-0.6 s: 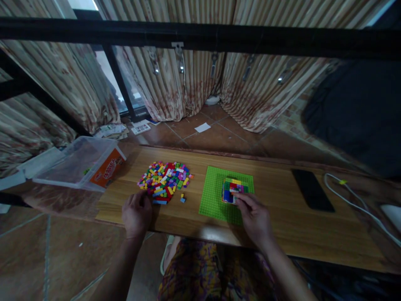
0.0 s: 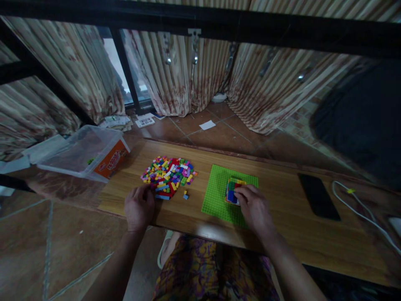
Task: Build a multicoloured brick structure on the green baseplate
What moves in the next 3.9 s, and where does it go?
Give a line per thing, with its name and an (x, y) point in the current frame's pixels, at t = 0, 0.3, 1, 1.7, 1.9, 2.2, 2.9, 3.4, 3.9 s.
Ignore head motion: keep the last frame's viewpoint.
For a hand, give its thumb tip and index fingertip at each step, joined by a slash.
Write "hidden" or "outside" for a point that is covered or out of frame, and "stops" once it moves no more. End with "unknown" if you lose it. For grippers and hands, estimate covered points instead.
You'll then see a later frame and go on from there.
right hand: (237, 193)/(233, 194) (238, 192)/(234, 196) (239, 190)/(237, 192) (238, 190)/(240, 187) (239, 190)/(240, 187) (237, 191)/(239, 184) (237, 190)/(241, 183) (257, 196)/(255, 191) (266, 208)/(263, 202)

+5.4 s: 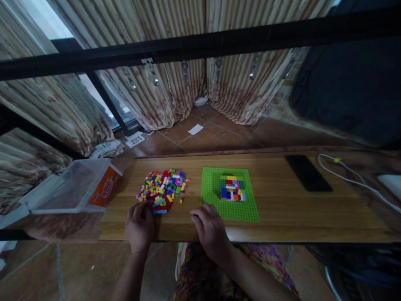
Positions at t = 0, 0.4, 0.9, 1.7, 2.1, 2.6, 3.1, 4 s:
small light blue brick: hidden (230, 208) (230, 192) (235, 193) (231, 192) hidden hidden hidden
right hand: (195, 216)/(190, 216) (232, 211)/(229, 208) (235, 195)/(229, 193) (236, 195)/(233, 194) (233, 197)/(230, 194) (234, 190)/(237, 181) (230, 188)/(236, 178) (236, 199)/(233, 194)

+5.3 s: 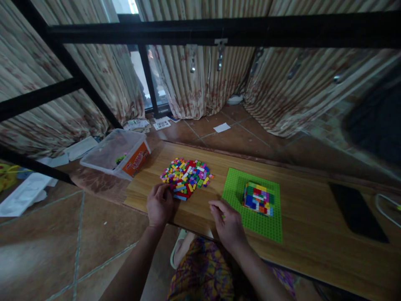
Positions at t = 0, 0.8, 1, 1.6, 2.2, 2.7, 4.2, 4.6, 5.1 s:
small yellow brick: (210, 203) (262, 204) (260, 202) (261, 204) (261, 203) hidden hidden hidden hidden
small orange-yellow brick: hidden hidden hidden hidden hidden hidden hidden (202, 197) (219, 212)
left hand: (169, 191)/(171, 187) (169, 189)/(171, 185) (169, 189)/(171, 185) (169, 189)/(171, 185) (169, 190)/(171, 185) (170, 189)/(171, 185) (169, 191)/(172, 187) (168, 191)/(170, 185) (216, 209)/(215, 218)
right hand: (214, 206)/(207, 206) (266, 207)/(261, 205) (264, 205)/(259, 204) (264, 205)/(260, 203) (263, 205)/(258, 205) (263, 208)/(255, 205) (197, 190)/(192, 189) (203, 198)/(201, 200) (220, 215)/(215, 213)

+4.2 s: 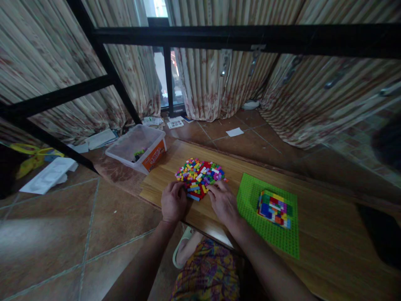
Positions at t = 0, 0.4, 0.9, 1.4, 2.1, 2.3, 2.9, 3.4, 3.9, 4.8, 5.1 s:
small orange-yellow brick: hidden (215, 199) (235, 216) (247, 235) (270, 241) (292, 223) (279, 212) (278, 213) (281, 213) hidden hidden
left hand: (183, 189)/(186, 185) (182, 189)/(184, 183) (233, 213)/(230, 222) (250, 236)/(247, 239) (261, 244)/(250, 251) (236, 215)/(229, 221) (221, 204)/(218, 203) stops
right hand: (210, 192)/(206, 189) (216, 200)/(215, 202) (236, 220)/(231, 217) (247, 240)/(246, 237) (277, 243)/(269, 241) (297, 228)/(287, 223) (284, 212)/(279, 214) (282, 213)/(277, 216) (287, 214)/(282, 214) (280, 207)/(290, 202) (279, 207)/(290, 202)

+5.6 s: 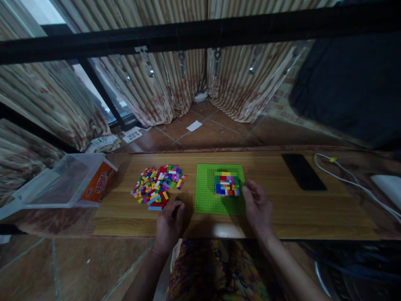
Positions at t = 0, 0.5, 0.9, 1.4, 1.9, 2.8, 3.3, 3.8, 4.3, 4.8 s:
small green brick: (177, 199) (177, 199) (177, 199) hidden hidden (233, 188) (232, 189) hidden hidden hidden
left hand: (184, 208)/(184, 207) (215, 229)/(217, 235) (190, 218)/(193, 220) (176, 202)/(179, 201) (209, 215)/(208, 222) (171, 216)/(171, 215) (138, 214)/(137, 213) (124, 208)/(124, 207) (120, 190)/(119, 186) (129, 186)/(133, 183)
right hand: (245, 189)/(245, 182) (219, 234)/(212, 230) (198, 216)/(195, 220) (189, 199)/(185, 196) (210, 218)/(203, 218) (235, 190)/(233, 189) (232, 187)/(235, 184) unknown

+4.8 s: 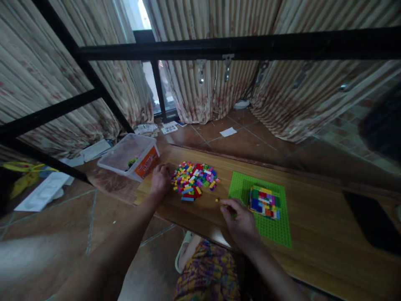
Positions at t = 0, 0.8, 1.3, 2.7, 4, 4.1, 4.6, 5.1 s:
pile of loose multicoloured bricks: (194, 179) (192, 185) (197, 194) (199, 187) stops
left hand: (167, 171)/(170, 169) (190, 169)/(190, 160) (195, 173)/(199, 169) (171, 177)/(165, 171) (171, 177)/(170, 174) stops
right hand: (223, 207)/(219, 204) (190, 172)/(189, 164) (201, 178)/(198, 170) (217, 200)/(215, 204) (277, 209)/(272, 207) (277, 209)/(272, 208) (276, 210)/(268, 205) (275, 215)/(269, 205)

